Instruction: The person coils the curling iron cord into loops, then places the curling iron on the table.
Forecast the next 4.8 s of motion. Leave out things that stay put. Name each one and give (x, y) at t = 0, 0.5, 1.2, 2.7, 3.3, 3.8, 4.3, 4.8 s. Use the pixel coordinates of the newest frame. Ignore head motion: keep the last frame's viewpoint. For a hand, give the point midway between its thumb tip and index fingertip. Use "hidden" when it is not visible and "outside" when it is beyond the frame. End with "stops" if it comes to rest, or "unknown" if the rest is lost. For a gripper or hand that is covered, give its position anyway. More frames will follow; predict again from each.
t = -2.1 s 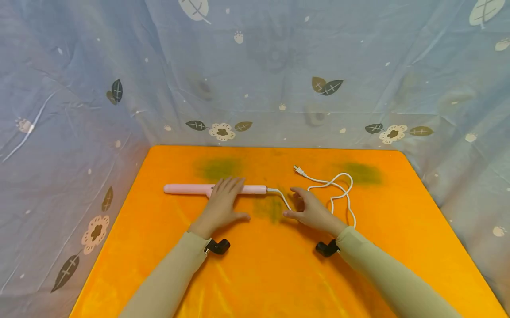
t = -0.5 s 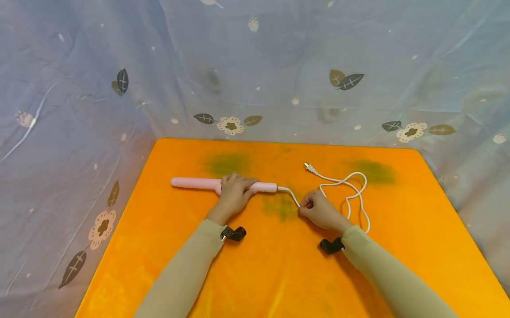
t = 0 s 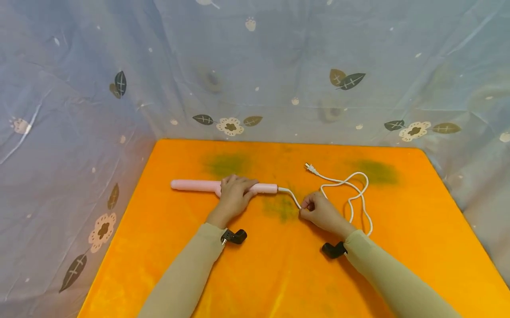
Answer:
pink curling iron: (225, 186) (224, 187) (231, 188) (237, 195) (232, 190) (233, 194) (234, 203) (235, 207)
white power cord with plug: (349, 192) (348, 193) (340, 195) (334, 204) (330, 212) (346, 234) (334, 251) (331, 249)
left hand: (260, 186) (255, 187) (260, 186) (263, 193) (259, 185) (261, 191) (263, 204) (267, 212)
right hand: (304, 212) (305, 212) (293, 216) (292, 196) (289, 214) (289, 214) (293, 206) (294, 193)

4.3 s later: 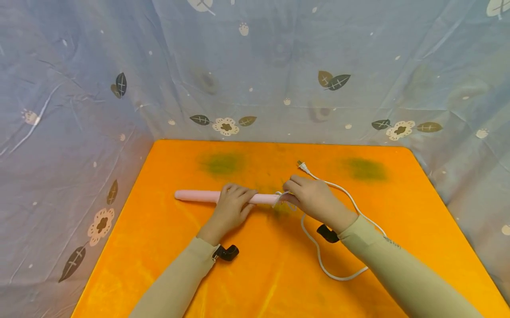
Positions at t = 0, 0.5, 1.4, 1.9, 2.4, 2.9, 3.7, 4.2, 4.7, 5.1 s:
pink curling iron: (229, 198) (230, 201) (228, 196) (227, 193) (227, 189) (223, 186) (223, 186) (224, 187) (227, 198) (227, 194)
white power cord with plug: (323, 238) (320, 237) (322, 242) (339, 228) (337, 228) (338, 230) (326, 248) (322, 250) (318, 236) (305, 229)
left hand: (257, 199) (260, 206) (255, 198) (256, 193) (256, 189) (252, 182) (252, 182) (253, 186) (256, 201) (253, 198)
right hand: (285, 198) (285, 185) (283, 187) (272, 208) (273, 216) (280, 214) (277, 198) (271, 212) (282, 194) (279, 187)

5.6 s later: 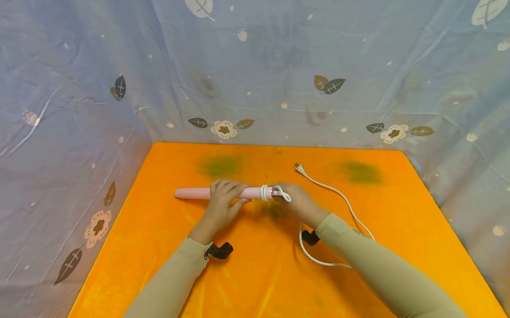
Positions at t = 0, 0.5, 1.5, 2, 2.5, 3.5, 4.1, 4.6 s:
pink curling iron: (225, 193) (224, 190) (220, 184) (220, 189) (219, 194) (233, 205) (230, 200) (229, 203)
white power cord with plug: (303, 235) (311, 226) (309, 225) (299, 221) (299, 222) (295, 208) (303, 182) (275, 198)
left hand: (251, 196) (252, 188) (248, 180) (250, 185) (250, 192) (262, 210) (260, 204) (256, 207)
right hand: (275, 198) (268, 202) (278, 200) (261, 224) (269, 197) (277, 167) (297, 162) (286, 175)

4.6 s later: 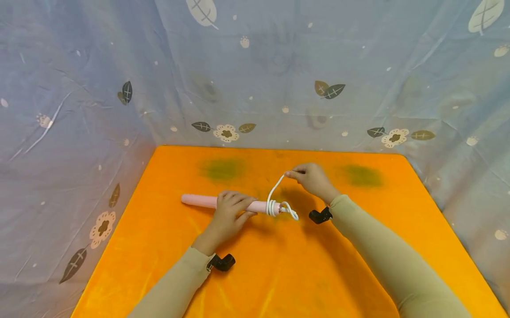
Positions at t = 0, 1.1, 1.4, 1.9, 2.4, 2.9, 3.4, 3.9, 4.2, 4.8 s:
pink curling iron: (231, 204) (224, 193) (225, 196) (225, 197) (227, 205) (226, 206) (226, 201) (225, 197) (224, 195) (218, 196)
white power cord with plug: (276, 200) (303, 210) (309, 200) (315, 198) (310, 195) (306, 191) (299, 192) (292, 195) (286, 193) (265, 192)
left hand: (257, 208) (252, 192) (253, 196) (253, 198) (255, 210) (255, 211) (252, 205) (252, 198) (251, 196) (246, 194)
right hand: (287, 178) (267, 230) (269, 213) (278, 208) (277, 202) (274, 189) (268, 191) (264, 211) (265, 217) (272, 216)

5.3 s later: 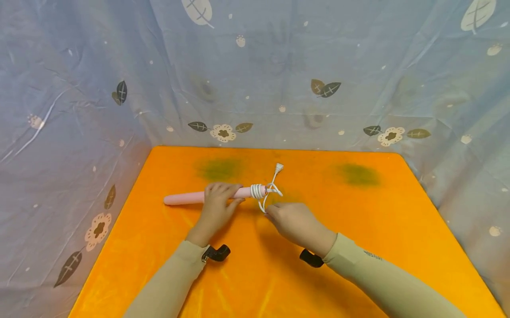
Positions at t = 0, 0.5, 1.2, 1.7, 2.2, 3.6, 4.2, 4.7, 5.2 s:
pink curling iron: (216, 195) (219, 203) (222, 202) (223, 204) (224, 204) (215, 190) (221, 198) (231, 206) (232, 207)
white power cord with plug: (265, 193) (263, 201) (272, 202) (270, 201) (270, 203) (262, 202) (265, 198) (275, 204) (276, 209)
left hand: (244, 193) (250, 204) (251, 203) (251, 206) (252, 207) (242, 186) (250, 197) (260, 208) (260, 211)
right hand: (271, 220) (259, 202) (270, 193) (266, 186) (269, 191) (266, 218) (262, 208) (271, 196) (272, 196)

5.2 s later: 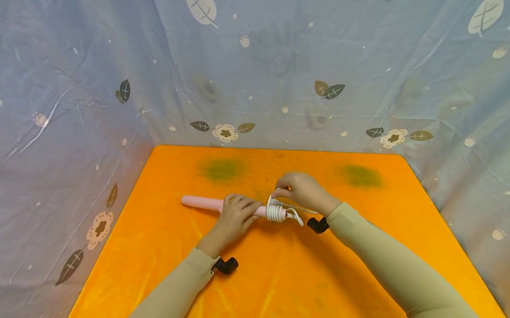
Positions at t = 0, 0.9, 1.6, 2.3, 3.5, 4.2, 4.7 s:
pink curling iron: (233, 208) (228, 195) (226, 200) (231, 212) (232, 207) (229, 200) (225, 199)
white power cord with plug: (278, 210) (267, 197) (270, 204) (274, 215) (272, 208) (266, 197) (264, 197)
left hand: (262, 212) (254, 194) (255, 199) (261, 217) (259, 210) (255, 201) (252, 198)
right hand: (275, 197) (266, 210) (265, 221) (274, 195) (276, 203) (271, 206) (266, 219)

